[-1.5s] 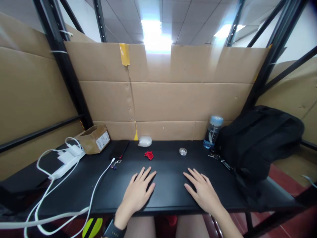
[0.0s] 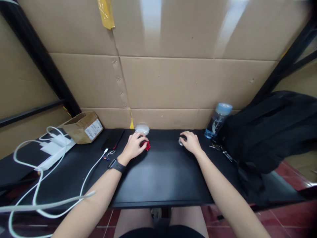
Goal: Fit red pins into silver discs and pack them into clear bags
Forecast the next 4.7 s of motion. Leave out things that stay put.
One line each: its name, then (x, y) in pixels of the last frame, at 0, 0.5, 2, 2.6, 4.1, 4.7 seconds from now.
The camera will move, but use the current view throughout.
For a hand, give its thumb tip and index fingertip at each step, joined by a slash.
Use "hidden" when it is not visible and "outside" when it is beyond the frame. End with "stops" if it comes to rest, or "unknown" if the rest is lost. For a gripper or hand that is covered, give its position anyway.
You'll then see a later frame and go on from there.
silver disc: (181, 141) (182, 141) (182, 139) (160, 145) (168, 158) (168, 158)
red pin: hidden hidden (154, 143) (160, 149) (171, 159) (171, 159)
left hand: (147, 141)/(148, 141) (147, 146)/(146, 148) (154, 141)/(154, 143) (160, 148)/(162, 148) (148, 150)/(147, 149) (150, 144)/(149, 146)
right hand: (182, 137)/(181, 135) (182, 144)/(180, 140) (179, 143)/(180, 137) (161, 154)/(163, 143) (176, 146)/(176, 147) (182, 143)/(182, 141)

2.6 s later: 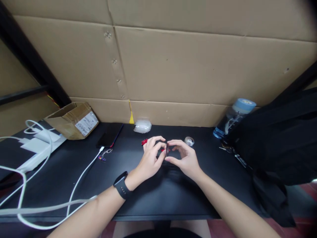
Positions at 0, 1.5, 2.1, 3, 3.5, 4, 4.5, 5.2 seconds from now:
silver disc: (166, 149) (175, 164) stops
silver disc: (189, 141) hidden (189, 141) (166, 147) (168, 149) (166, 149) (167, 151) (160, 159)
red pin: (163, 149) (175, 161) (175, 161) hidden hidden hidden hidden hidden
red pin: hidden hidden (154, 142) (163, 146) (164, 147) (164, 149) (164, 152) (164, 157)
left hand: (164, 150)/(167, 150) (149, 149)/(148, 148) (152, 144)/(151, 145) (163, 147)/(165, 149) (165, 148)/(167, 149) (164, 149)/(164, 149) (166, 151)/(167, 148) (164, 160)/(166, 155)
right hand: (166, 159)/(169, 145) (182, 147)/(182, 147) (188, 143)/(187, 140) (167, 156)/(168, 144) (166, 158)/(174, 146) (169, 153)/(168, 151) (171, 152)/(169, 153) (169, 155)/(167, 156)

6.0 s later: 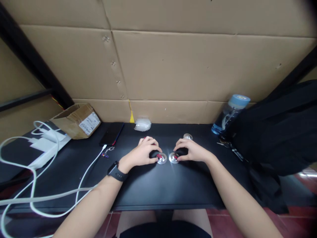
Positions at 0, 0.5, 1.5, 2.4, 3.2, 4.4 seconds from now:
silver disc: (173, 158) (173, 159) (174, 159) (173, 158) (175, 155) (171, 146)
silver disc: (161, 159) (161, 158) (161, 158) (161, 158) (162, 158) (168, 147)
red pin: (160, 157) (160, 157) (160, 157) (160, 157) (161, 157) (166, 145)
left hand: (156, 156)/(160, 152) (145, 135)/(146, 133) (143, 133)/(144, 127) (141, 136)/(144, 135) (161, 153)/(160, 150) (166, 145)/(165, 145)
right hand: (177, 159)/(174, 152) (174, 161)/(171, 158) (174, 162)/(171, 159) (174, 162)/(171, 159) (177, 154)/(174, 155) (171, 146)/(168, 140)

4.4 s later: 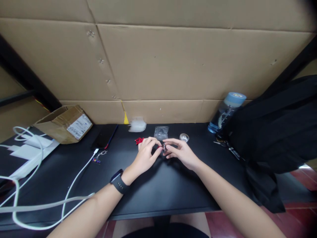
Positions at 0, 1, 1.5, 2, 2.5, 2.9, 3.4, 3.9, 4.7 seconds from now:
silver disc: (165, 149) (177, 149) (180, 152) (178, 149) (172, 148) (169, 145) (168, 142) (169, 143) (169, 150)
silver disc: (163, 149) (176, 149) (179, 152) (177, 149) (171, 148) (168, 145) (168, 142) (169, 143) (168, 150)
small clear plastic bag: (161, 133) (172, 146) (169, 145) (169, 145) (168, 145) (168, 147) (169, 147) (169, 146) (168, 150)
left hand: (161, 148)/(161, 148) (167, 165)/(173, 159) (166, 165)/(172, 156) (166, 168)/(172, 158) (165, 169)/(173, 159) (166, 169)/(173, 159) (158, 152)/(164, 149) (162, 147)/(162, 148) (164, 155)/(168, 145)
right hand: (166, 148)/(163, 142) (176, 156)/(175, 147) (179, 161)/(179, 150) (174, 160)/(178, 148) (175, 153)/(176, 149) (172, 145)/(174, 141) (175, 145)/(174, 142) (175, 147)/(176, 148) (173, 153)/(168, 148)

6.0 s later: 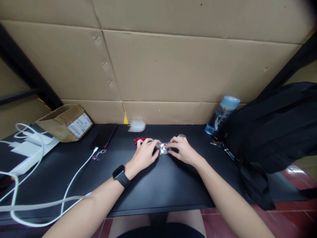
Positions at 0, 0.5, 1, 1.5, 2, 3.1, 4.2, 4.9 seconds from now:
silver disc: (163, 148) (160, 140) (154, 127) stops
silver disc: (163, 148) (160, 140) (154, 127) stops
silver disc: (182, 137) (182, 137) (182, 137) (181, 137) (181, 138) (156, 146) (157, 150) (165, 154)
red pin: hidden hidden hidden hidden (153, 148) (154, 145) (160, 148) (167, 153)
small clear plastic bag: (163, 148) (160, 140) (154, 127) stops
left hand: (157, 150)/(160, 144) (146, 142)/(150, 139) (141, 142)/(141, 141) (147, 148)/(147, 150) (151, 146)/(151, 149) (153, 144)/(156, 145) (159, 150)/(159, 145) (142, 148)/(142, 148)
right hand: (169, 152)/(166, 149) (164, 150)/(161, 145) (156, 134)/(156, 131) (180, 140)/(179, 134) (182, 141)/(180, 135) (156, 154)/(159, 141) (162, 145)/(161, 148) (176, 140)/(176, 139)

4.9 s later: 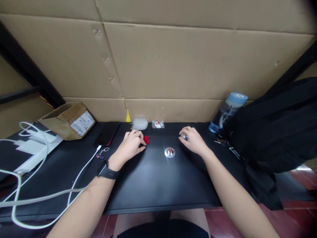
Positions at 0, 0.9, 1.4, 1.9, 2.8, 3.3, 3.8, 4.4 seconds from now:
silver disc: (170, 153) (170, 153) (170, 153) (170, 153) (170, 153) (170, 153) (170, 153) (166, 146)
silver disc: (184, 137) (185, 136) (184, 134) (172, 136) (158, 143) (161, 144) (157, 149) (161, 145)
red pin: (170, 151) (170, 151) (170, 151) (170, 151) hidden hidden hidden (169, 143)
red pin: hidden hidden hidden (153, 142) (158, 143) (160, 144) (161, 147) (159, 143)
left hand: (145, 146)/(145, 146) (143, 147)/(144, 148) (148, 148)/(147, 150) (155, 143)/(154, 143) (158, 143)/(158, 144) (159, 144)/(159, 144) (162, 150)/(162, 149) (158, 144)/(159, 145)
right hand: (180, 138)/(179, 137) (185, 138)/(183, 135) (182, 138)/(180, 134) (172, 141)/(171, 134) (161, 150)/(162, 145) (164, 145)/(163, 147) (166, 146)/(164, 147) (169, 146)/(167, 147)

